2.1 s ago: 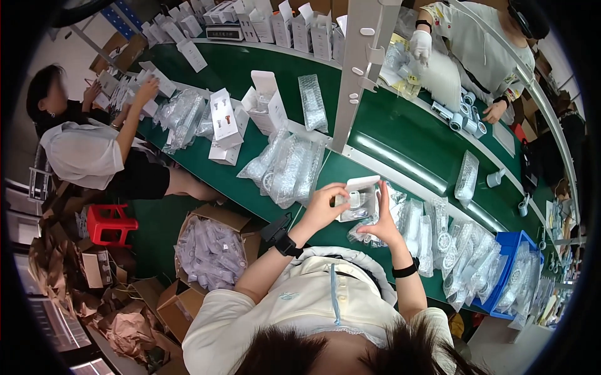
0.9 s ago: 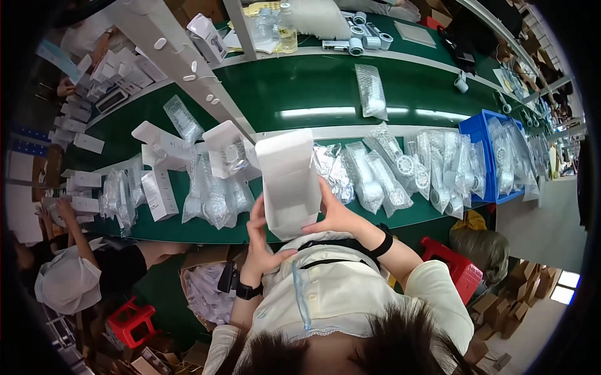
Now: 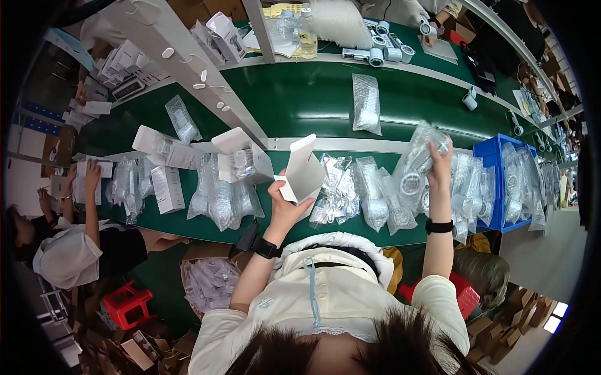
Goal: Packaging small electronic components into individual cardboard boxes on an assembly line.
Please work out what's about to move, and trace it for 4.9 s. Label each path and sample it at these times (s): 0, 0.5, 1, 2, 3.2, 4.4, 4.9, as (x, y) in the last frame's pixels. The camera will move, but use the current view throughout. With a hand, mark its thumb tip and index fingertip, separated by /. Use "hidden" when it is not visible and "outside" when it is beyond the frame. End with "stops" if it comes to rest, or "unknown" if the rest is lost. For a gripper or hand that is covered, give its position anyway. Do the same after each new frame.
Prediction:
white cardboard box: (302, 172) (289, 179) (279, 201) (277, 212) (285, 211) (200, 109) (191, 119)
bubble-wrapped handheld fan: (419, 166) (317, 163) (281, 208) hidden hidden hidden hidden
small bagged white cable: hidden hidden (318, 178) (277, 221) (285, 213) hidden hidden
left hand: (313, 200)/(285, 182) (314, 200)/(283, 191) (295, 222)/(266, 210) (276, 213)/(273, 207) (292, 230)/(288, 226) (226, 219)/(216, 212) (239, 200)/(218, 184)
right hand: (423, 147)/(433, 133) (324, 160)/(352, 143) (312, 193)/(310, 179) (294, 231)/(287, 226) (304, 228)/(292, 217) (191, 120)/(215, 92) (180, 134)/(204, 112)

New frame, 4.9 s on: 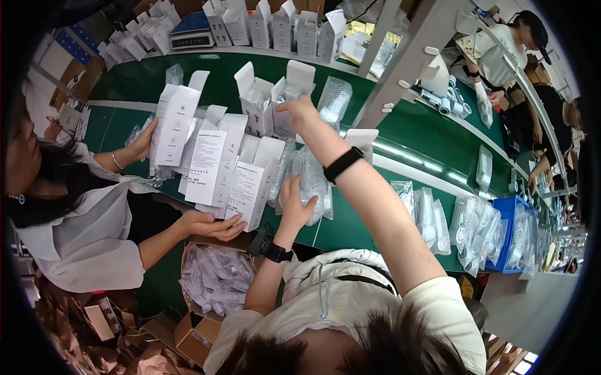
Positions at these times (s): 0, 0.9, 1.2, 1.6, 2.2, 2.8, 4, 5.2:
white cardboard box: (361, 145) (376, 162) (381, 150) (391, 147) stops
white cardboard box: hidden (261, 163) (279, 168) (295, 161) (380, 204) (391, 193) (388, 194) (383, 202)
bubble-wrapped handheld fan: (440, 228) (440, 228) (440, 228) (440, 228) (440, 228) (445, 228) (433, 191) (390, 206)
left hand: (313, 199)/(296, 176) (314, 181)/(297, 157) (317, 192)/(301, 174) (302, 172)/(290, 146) (373, 247)/(361, 199) (385, 219)/(387, 189) (398, 218)/(387, 205) (379, 208)/(375, 207)
right hand: (276, 109)/(304, 97) (363, 183)/(383, 152) (366, 169)/(391, 145) (373, 207)/(382, 192) (433, 217)/(442, 203) (449, 219)/(454, 202) (428, 194)/(440, 180) (426, 201)/(429, 188)

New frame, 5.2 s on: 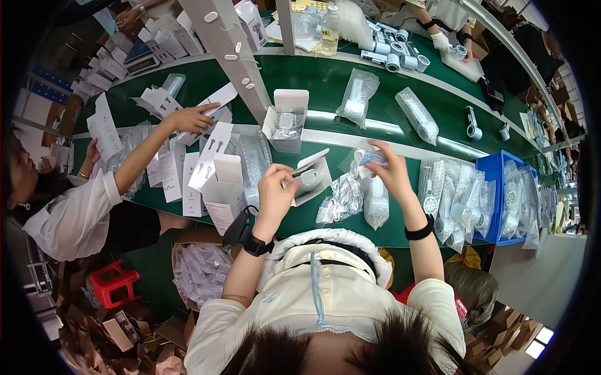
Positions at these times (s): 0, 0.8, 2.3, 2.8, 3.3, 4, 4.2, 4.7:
white cardboard box: (311, 178) (296, 172) (322, 124) (349, 111) (327, 120) stops
white cardboard box: (225, 195) (225, 195) (288, 196) (265, 198) (326, 178) (328, 165) (322, 181) (303, 183)
bubble-wrapped handheld fan: (376, 201) (376, 201) (376, 201) (376, 201) (375, 194) (370, 150) (333, 152) (296, 188)
small bagged white cable: (367, 159) (290, 182) hidden hidden hidden hidden hidden hidden
left hand: (298, 185)/(292, 184) (279, 176)/(277, 173) (268, 230)/(245, 198) (262, 233)/(243, 204) (307, 215)/(280, 175) (331, 194)/(313, 171) (330, 192)/(307, 178) (304, 200)/(292, 185)
right hand: (361, 170)/(361, 154) (298, 194)/(291, 187) (359, 165)/(381, 129) (345, 141)/(355, 108) (364, 176)/(376, 147) (374, 151)/(394, 140) (325, 172)/(343, 158) (355, 185)/(358, 174)

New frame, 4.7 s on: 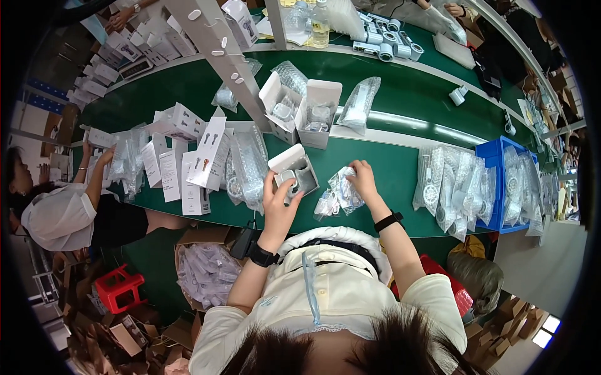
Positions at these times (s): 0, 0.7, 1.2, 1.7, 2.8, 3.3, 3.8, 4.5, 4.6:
white cardboard box: (294, 173) (290, 173) (292, 179) (369, 130) (360, 125) stops
white cardboard box: (210, 152) (210, 152) (208, 146) (206, 191) (330, 166) (319, 166) (300, 167) (290, 170) (289, 171)
bubble-wrapped handheld fan: (428, 180) (428, 180) (428, 180) (428, 180) (425, 178) (355, 159) (302, 169) hidden hidden
small bagged white cable: (345, 182) (295, 183) (297, 186) hidden hidden hidden hidden hidden hidden
small bagged white cable: hidden hidden hidden hidden (356, 193) (351, 192) (348, 191) (293, 180) (292, 180)
left hand: (300, 193)/(287, 178) (290, 180)/(285, 177) (218, 160)/(199, 142) (230, 232)/(208, 204) (324, 199)/(315, 164) (330, 194)/(309, 176) (309, 193)/(288, 180) (282, 177)/(280, 175) (280, 178)/(278, 176)
right hand: (351, 176)/(355, 165) (311, 195)/(301, 182) (299, 204)/(306, 153) (348, 150)/(375, 128) (437, 172)/(448, 152) (355, 158)/(388, 145) (351, 186)/(356, 169) (305, 189)/(302, 183) (304, 197)/(298, 188)

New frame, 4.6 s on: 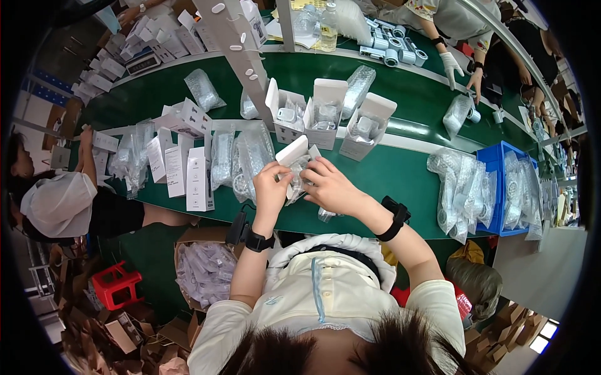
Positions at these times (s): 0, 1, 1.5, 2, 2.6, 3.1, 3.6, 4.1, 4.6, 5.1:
white cardboard box: (298, 169) (406, 157) (408, 153) stops
white cardboard box: (199, 179) (197, 181) (409, 224) (382, 207) (391, 190) (374, 196) (304, 185) (315, 171) (301, 170) (342, 200)
bubble-wrapped handheld fan: (457, 114) (457, 114) (457, 114) (457, 114) (471, 172) (406, 193) (320, 187) (325, 176) hidden hidden
small bagged white cable: (326, 215) (326, 215) (326, 215) (326, 215) (326, 215) (326, 215) (328, 208) (360, 187) (317, 181) (360, 215)
left hand: (288, 175)/(286, 174) (205, 189)/(177, 173) (382, 248)/(395, 192) (376, 248)/(372, 192) (387, 216)/(383, 192) (385, 218)/(370, 197) (328, 206)/(294, 196) (321, 185)/(316, 175) (304, 177)/(302, 175) (344, 200)/(343, 198)
right hand: (311, 196)/(306, 186) (386, 176)/(410, 161) (406, 242)/(396, 206) (436, 125)/(443, 124) (467, 174)/(478, 161) (399, 208)/(411, 183) (341, 203)/(339, 191) (366, 190)/(376, 182) (321, 202)/(319, 191) (362, 223)/(391, 181)

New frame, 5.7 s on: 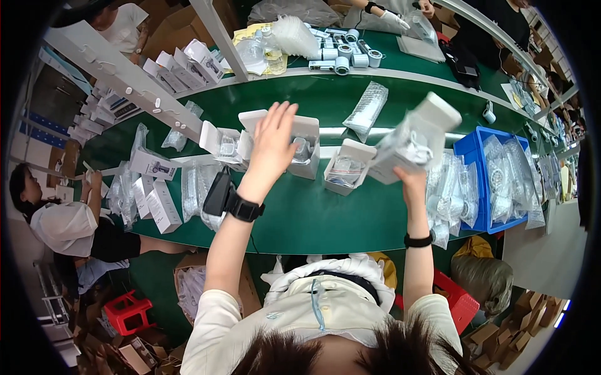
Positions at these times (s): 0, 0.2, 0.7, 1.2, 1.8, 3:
white cardboard box: (224, 147) (224, 147) (224, 147) (224, 147) (224, 147) (242, 147)
white cardboard box: (252, 134) (252, 134) (252, 134) (252, 134) (294, 131) (288, 98)
white cardboard box: (303, 148) (303, 151) (301, 137) (259, 109) stops
white cardboard box: (348, 168) (348, 168) (348, 168) (348, 168) (357, 108) (326, 79)
white cardboard box: (413, 142) (355, 75) (259, 78) stops
bubble-wrapped handheld fan: (366, 111) (366, 111) (346, 105) (379, 149) (380, 182) (380, 182)
small bagged white cable: (416, 154) (358, 74) (305, 80) hidden hidden hidden
left hand: (290, 135)/(291, 115) (297, 128)/(305, 123) (290, 108)/(291, 102) (275, 109)/(278, 86) (281, 110)/(283, 103) (239, 220)/(232, 213)
right hand: (388, 171)/(402, 150) (346, 101)/(361, 73) (340, 111)/(337, 87) (379, 166)/(389, 149) (349, 129)/(373, 101) (251, 165)/(259, 144)

